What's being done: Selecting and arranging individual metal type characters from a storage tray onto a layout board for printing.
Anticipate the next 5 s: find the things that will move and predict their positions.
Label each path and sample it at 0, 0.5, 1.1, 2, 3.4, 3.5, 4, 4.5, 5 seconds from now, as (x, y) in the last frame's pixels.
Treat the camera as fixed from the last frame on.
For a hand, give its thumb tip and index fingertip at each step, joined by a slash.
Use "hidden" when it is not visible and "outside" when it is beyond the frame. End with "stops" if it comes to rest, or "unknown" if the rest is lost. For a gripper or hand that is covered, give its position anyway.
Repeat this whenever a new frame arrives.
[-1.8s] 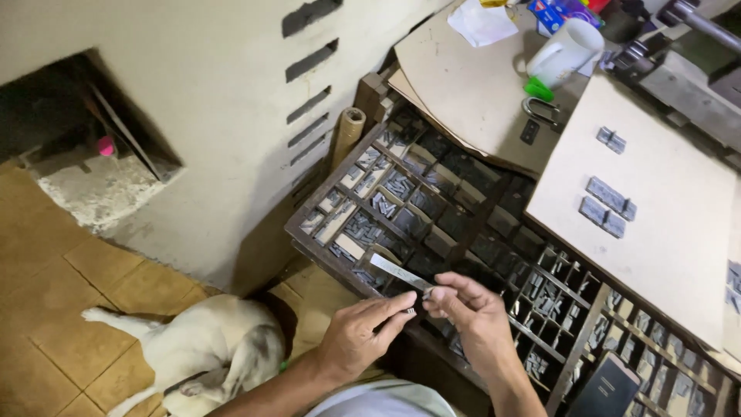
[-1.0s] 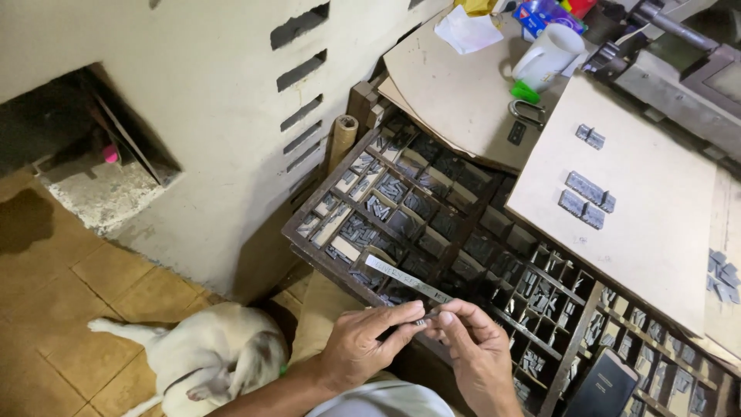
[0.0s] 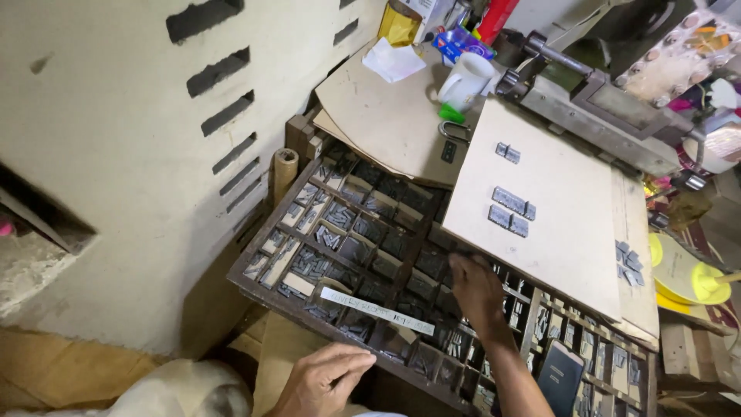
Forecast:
row of metal type characters: (370, 363) (357, 350) (387, 357) (391, 365) hidden hidden hidden (382, 365) (394, 374)
left hand: (364, 371)/(374, 355) (362, 356)/(362, 337) (393, 366)/(392, 340) (395, 372)/(393, 345) (371, 362)/(375, 357) (371, 363)/(375, 356) (370, 364)/(374, 359) (383, 374)/(386, 356) (396, 385)/(396, 361)
right hand: (456, 267)/(450, 256) (434, 257)/(432, 253) (433, 363)/(426, 353) (418, 373)/(410, 353) (415, 360)/(405, 363) (415, 362)/(402, 360) (403, 355)/(401, 360) (430, 372)/(425, 355) (420, 373)/(411, 373)

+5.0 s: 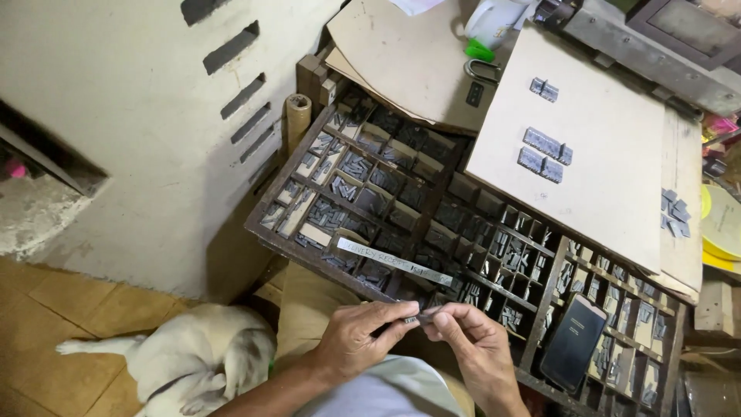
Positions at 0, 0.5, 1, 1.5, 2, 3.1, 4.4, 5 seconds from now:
row of metal type characters: (412, 319) (409, 314) (380, 299) (351, 283) (322, 268) (411, 317) (416, 305) (428, 310)
left hand: (414, 328)/(414, 306) (410, 322)/(412, 301) (378, 305)/(389, 290) (339, 273)/(344, 266) (326, 274)/(325, 263) (413, 325)/(418, 302) (411, 314)/(420, 299) (432, 319)/(434, 286)
right hand: (439, 319)/(429, 319) (431, 320)/(414, 315) (406, 191)/(403, 197) (355, 124)/(359, 132) (353, 118)/(355, 123) (442, 324)/(438, 310) (525, 227)/(526, 212) (522, 226)/(536, 215)

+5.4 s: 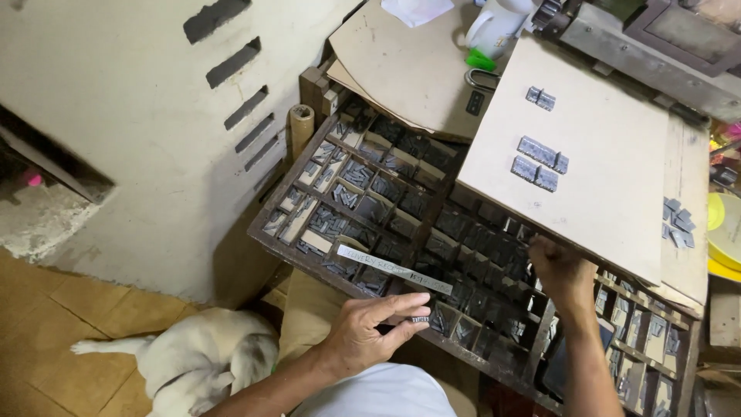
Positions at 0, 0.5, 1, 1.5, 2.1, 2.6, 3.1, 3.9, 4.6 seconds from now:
row of metal type characters: (419, 319) (435, 329) (453, 342) (448, 337) (445, 348) (460, 330) (541, 297) (602, 158) (562, 141)
left hand: (425, 329)/(425, 296) (434, 334)/(442, 326) (454, 346)/(465, 321) (452, 348)/(459, 315) (442, 353)/(457, 326) (435, 360)/(462, 330) (423, 299)/(427, 262) (397, 267)/(397, 242) (393, 263)/(398, 246)
right hand: (533, 247)/(533, 261) (484, 338)/(484, 327) (479, 350)/(472, 341) (470, 354)/(468, 328) (446, 359)/(456, 338) (448, 362)/(457, 342) (532, 294)/(553, 286) (613, 153)/(620, 154) (524, 104)/(540, 113)

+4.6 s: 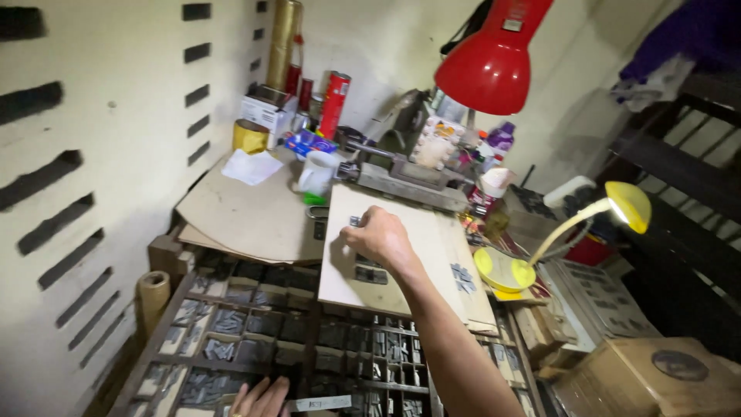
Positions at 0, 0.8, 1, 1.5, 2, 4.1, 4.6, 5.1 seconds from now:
row of metal type characters: (381, 247) (350, 241) stops
thin metal spacer: hidden (462, 280) (429, 256) (357, 237) hidden (356, 242) stops
left hand: (289, 401)/(289, 381) (289, 408)/(295, 382) (289, 409)/(295, 384) (291, 407)/(294, 383) (290, 409)/(293, 385) (204, 287)/(217, 280) (196, 286)/(210, 277) (260, 375)/(262, 373)
right hand: (349, 232)/(361, 234) (465, 282)/(467, 290) (428, 260)/(426, 250) (357, 234)/(356, 244) (339, 236)/(348, 243) (387, 416)/outside outside outside

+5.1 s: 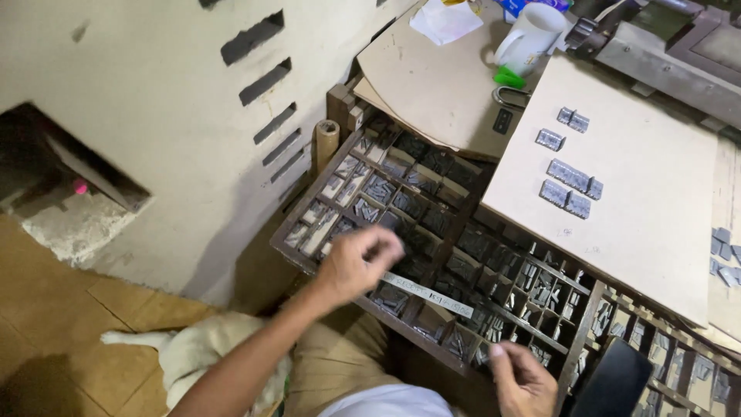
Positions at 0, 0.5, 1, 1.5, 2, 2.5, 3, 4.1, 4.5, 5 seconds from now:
small bunch of metal type characters: hidden (438, 341) (454, 356) (447, 354) (432, 350) (401, 347) (398, 343) (400, 345) (400, 345) (392, 342)
left hand: (396, 250)/(399, 249) (428, 343)/(432, 328) (448, 369)/(454, 339) (444, 364)/(450, 329) (427, 366)/(434, 335) (399, 359)/(403, 332) (398, 355)/(399, 324) (399, 353)/(400, 321) (400, 353)/(400, 322) (392, 352)/(393, 321)
right hand: (495, 347)/(492, 345) (454, 356)/(454, 340) (466, 364)/(455, 362) (509, 354)/(506, 347) (502, 349)/(500, 343) (501, 346)/(497, 343) (495, 343)/(491, 339) (497, 344)/(494, 338) (495, 344)/(493, 338) (434, 326)/(441, 347)

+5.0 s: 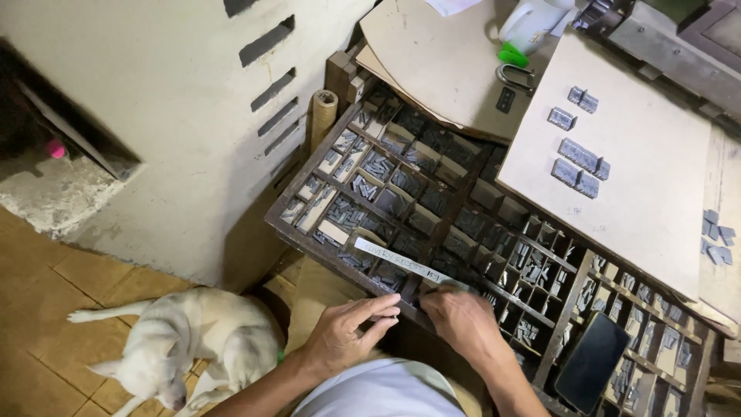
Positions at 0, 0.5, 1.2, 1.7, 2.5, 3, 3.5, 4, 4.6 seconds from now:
small bunch of metal type characters: (395, 316) (399, 311) (426, 318) (375, 317) (355, 304) (336, 288) (340, 289) (346, 293) (351, 292)
left hand: (394, 326)/(397, 296) (399, 315)/(403, 306) (415, 330)/(418, 308) (372, 325)/(377, 309) (355, 310)/(358, 301) (338, 291)/(339, 281) (344, 295)/(342, 285) (350, 299)/(346, 283) (353, 300)/(351, 284)
right hand: (431, 301)/(437, 321) (449, 308)/(445, 308) (443, 318)/(435, 309) (380, 282)/(373, 273) (370, 265)/(368, 266) (353, 254)/(353, 260) (382, 262)/(380, 263) (378, 263)/(368, 264) (368, 258)/(369, 264)

